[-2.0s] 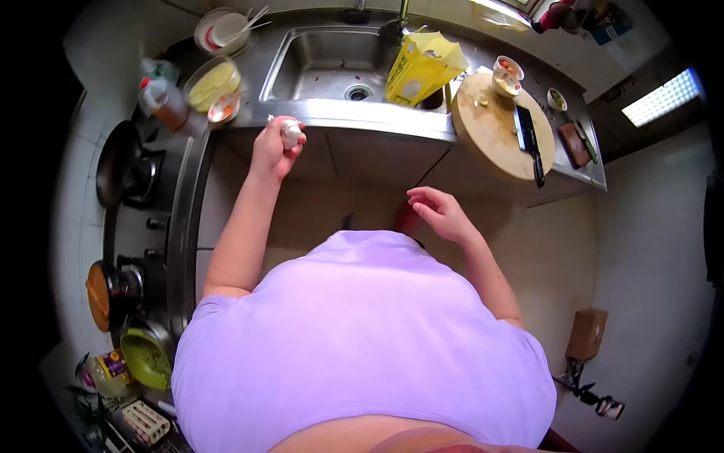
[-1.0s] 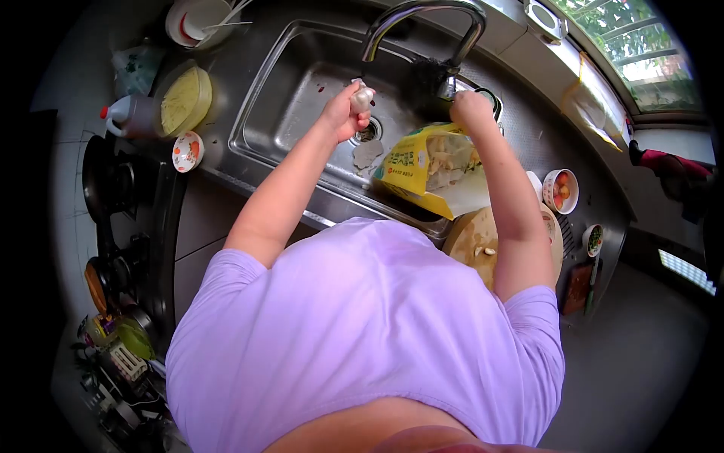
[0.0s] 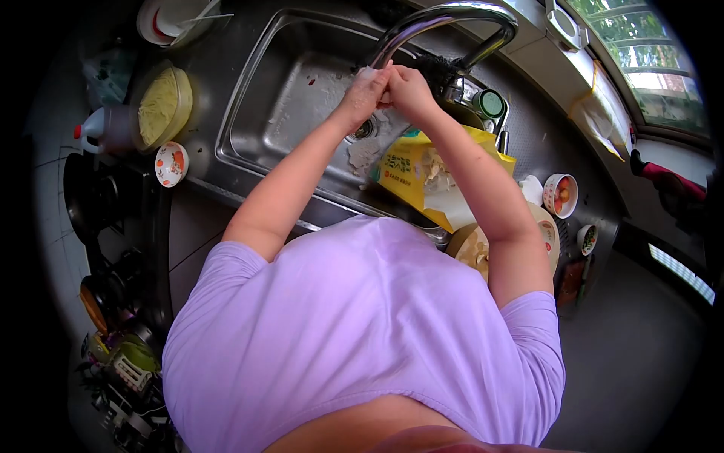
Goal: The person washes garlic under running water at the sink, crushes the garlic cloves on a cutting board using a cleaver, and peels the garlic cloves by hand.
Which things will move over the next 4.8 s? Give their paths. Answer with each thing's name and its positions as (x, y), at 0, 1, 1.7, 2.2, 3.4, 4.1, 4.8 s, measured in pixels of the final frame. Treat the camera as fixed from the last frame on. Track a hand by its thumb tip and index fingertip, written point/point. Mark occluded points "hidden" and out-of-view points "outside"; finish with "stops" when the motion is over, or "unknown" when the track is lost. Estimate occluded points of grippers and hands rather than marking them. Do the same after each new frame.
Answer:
left hand: (386, 70)/(397, 73) (376, 70)/(381, 76) (374, 72)/(381, 76) (367, 75)/(376, 82) (391, 81)/(383, 78) (373, 72)/(388, 95) (380, 73)/(391, 98)
right hand: (383, 67)/(376, 84) (389, 94)/(382, 84) (377, 88)/(378, 78) (374, 90)/(377, 79) (390, 73)/(381, 85) (382, 88)/(386, 89) (387, 87)/(386, 84)

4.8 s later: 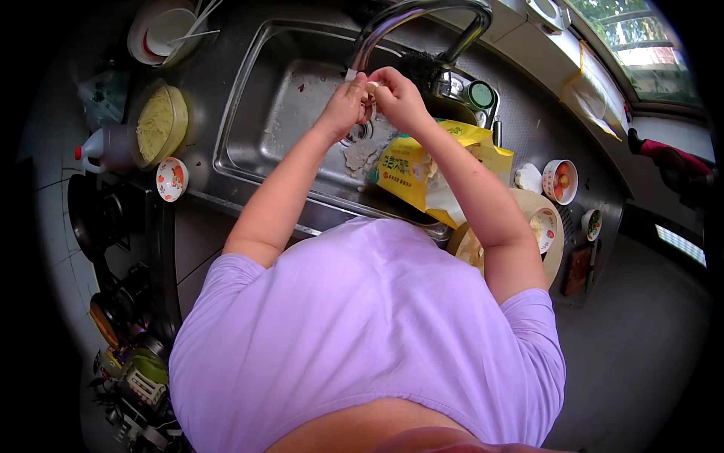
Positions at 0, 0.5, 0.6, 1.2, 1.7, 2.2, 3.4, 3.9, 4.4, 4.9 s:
bunch of garlic cloves: (369, 94) (363, 98) (363, 98) (368, 98) (352, 101) (349, 89) (402, 132) (492, 274) (497, 271) (491, 271)
faucet lever handle: hidden hidden hidden hidden (445, 86) (460, 90) stops
round garlic clove: hidden hidden hidden hidden hidden hidden (580, 219) (554, 248) stops
left hand: (363, 73)/(376, 97) (365, 76)/(374, 80) (365, 78)/(374, 81) (377, 83)/(376, 89) (357, 75)/(360, 82) (349, 77)/(358, 73) (420, 160)/(420, 140) (495, 290)/(501, 283) (493, 285)/(503, 281) (496, 296)/(519, 287)
right hand: (372, 86)/(371, 84) (373, 92)/(377, 81) (375, 93)/(378, 86) (378, 99)/(380, 97) (430, 107)/(423, 99) (463, 103)/(456, 98) (574, 223)/(579, 211) (555, 250)/(562, 241) (536, 286)/(540, 281) (517, 290)/(519, 286)

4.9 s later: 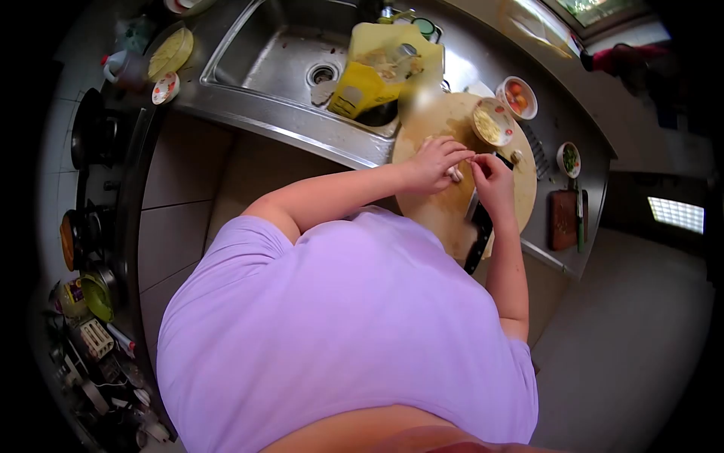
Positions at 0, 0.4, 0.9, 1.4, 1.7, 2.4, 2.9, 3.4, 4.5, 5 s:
black cleaver: (480, 226) (480, 226) (480, 226) (489, 199) (494, 207) (501, 218) (503, 219) (506, 218) (515, 227) (535, 229)
left hand: (447, 174)/(470, 155) (366, 73)/(379, 59) (261, 45)/(259, 18) (366, 76)/(380, 64) (460, 182)/(467, 178) (447, 171)/(456, 163) (445, 171)/(455, 162) (445, 168)/(452, 161) (490, 207)/(492, 199) (464, 191)/(466, 186)
right hand: (471, 165)/(473, 162) (373, 92)/(371, 67) (427, 93)/(426, 80) (473, 224)/(500, 216) (481, 253)/(496, 242) (497, 266)/(506, 246) (493, 268)/(501, 247) (493, 267)/(504, 246) (502, 272)/(510, 253) (513, 268)/(525, 254)

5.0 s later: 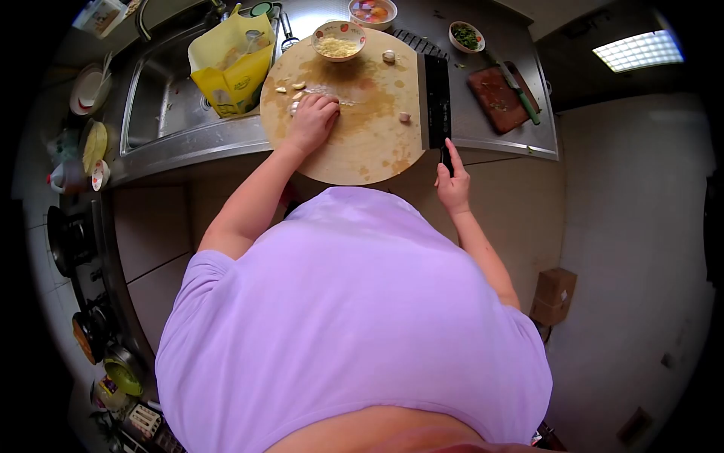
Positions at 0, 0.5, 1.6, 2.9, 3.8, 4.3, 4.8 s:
black cleaver: (436, 108) (404, 126) (438, 124) (378, 132) (384, 123) (370, 125) (398, 121)
left hand: (337, 114)/(336, 109) (336, 113)/(336, 109) (333, 103)/(350, 83) (317, 113)/(321, 102) (324, 115)/(332, 103) (277, 106)/(282, 90) (304, 87)/(301, 82)
right hand: (441, 164)/(447, 142) (434, 174)/(431, 147) (449, 181)/(449, 154) (422, 177)/(412, 151) (421, 175)/(416, 147) (407, 180)/(399, 152) (424, 179)/(422, 151)

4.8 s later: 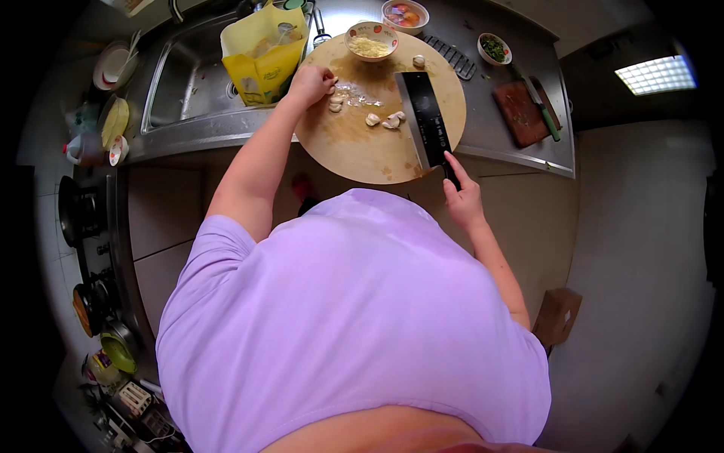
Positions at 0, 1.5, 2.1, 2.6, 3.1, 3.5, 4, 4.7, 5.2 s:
black cleaver: (425, 125) (423, 110) (405, 116) (473, 123) (444, 124) (358, 129) (394, 108) (351, 120) (346, 103)
round garlic clove: (419, 61) (419, 61) (419, 61) (421, 61) (365, 78) stops
left hand: (334, 82)/(331, 78) (364, 109)/(363, 102) (350, 108)/(351, 104) (415, 72)/(428, 61) (372, 111)/(372, 101) (307, 121)/(302, 111) (341, 111)/(340, 95) (299, 104)/(290, 91) (300, 103)/(290, 89)
right hand: (446, 183)/(446, 155) (447, 165)/(450, 139) (439, 160)/(433, 133) (474, 176)/(478, 150) (459, 182)/(461, 155) (410, 166)/(396, 145) (429, 154)/(423, 130) (390, 160)/(378, 134) (385, 153)/(374, 124)

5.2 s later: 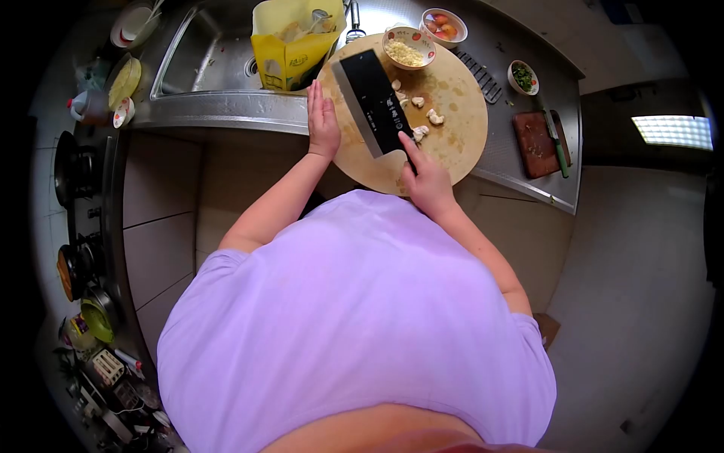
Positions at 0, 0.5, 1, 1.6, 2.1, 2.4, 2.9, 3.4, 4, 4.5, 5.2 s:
black cleaver: (373, 108) (383, 109) (370, 122) (461, 114) (451, 118) stops
pale garlic clove: hidden hidden hidden (371, 108) (383, 93) (356, 76) (359, 75) stops
left hand: (327, 100)/(318, 82) (333, 100)/(323, 82) (326, 97)/(315, 82) (368, 109)/(370, 100) (377, 97)/(382, 95) (352, 81)/(360, 78) (352, 79)/(364, 73) (355, 72)/(370, 69) (356, 75)/(370, 71) (356, 70)/(366, 67) (352, 75)/(357, 70)
right hand: (406, 167)/(400, 137) (415, 165)/(409, 135) (410, 166)/(401, 141) (468, 157)/(482, 138) (390, 101)/(388, 96) (360, 81)/(361, 80) (361, 78)/(364, 79) (367, 81)/(368, 80) (366, 80)/(369, 78) (365, 76)/(367, 77) (364, 75)/(365, 73)

